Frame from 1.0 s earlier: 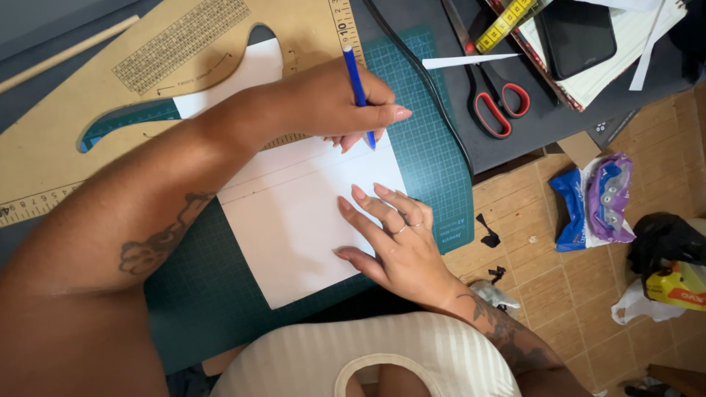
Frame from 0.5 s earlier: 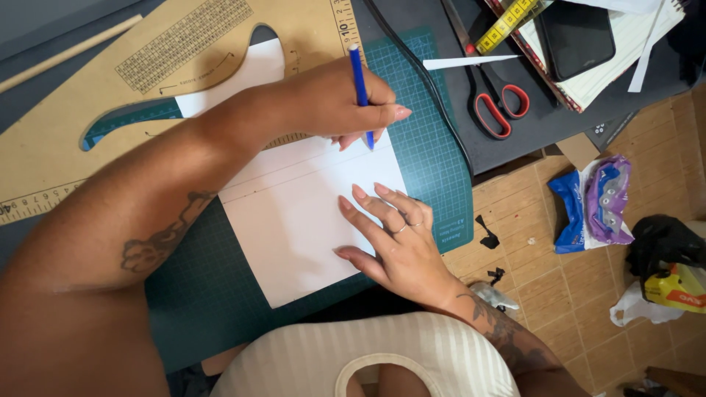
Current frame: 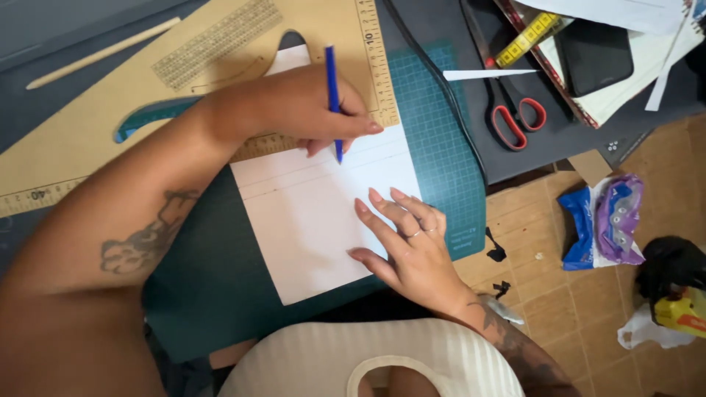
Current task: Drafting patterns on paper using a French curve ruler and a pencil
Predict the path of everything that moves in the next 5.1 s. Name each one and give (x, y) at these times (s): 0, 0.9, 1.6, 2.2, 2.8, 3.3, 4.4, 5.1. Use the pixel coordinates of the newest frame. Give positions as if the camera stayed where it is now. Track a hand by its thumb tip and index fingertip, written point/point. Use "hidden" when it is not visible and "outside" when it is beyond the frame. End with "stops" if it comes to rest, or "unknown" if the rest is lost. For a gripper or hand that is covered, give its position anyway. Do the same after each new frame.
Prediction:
blue pen: (334, 104) (337, 110) (305, 119) (306, 118) (288, 125) (288, 125) (253, 133) (249, 136)
left hand: (381, 131)/(342, 154) (375, 139)/(341, 157) (346, 144)/(316, 166) (338, 144)/(322, 165) (318, 155)/(301, 174) (314, 157)/(298, 176) (284, 162)/(272, 178) (279, 162)/(251, 186)

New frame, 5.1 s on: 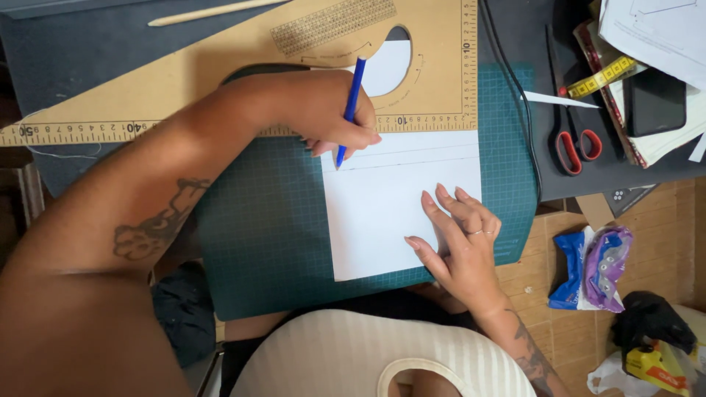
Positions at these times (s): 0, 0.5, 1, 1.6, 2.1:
blue pen: (350, 112) (349, 114) (426, 93) (457, 105) (456, 105)
left hand: (371, 142)/(339, 160) (364, 143)/(335, 160) (459, 126)/(421, 145) (487, 134)/(445, 150) (484, 134)/(444, 150)

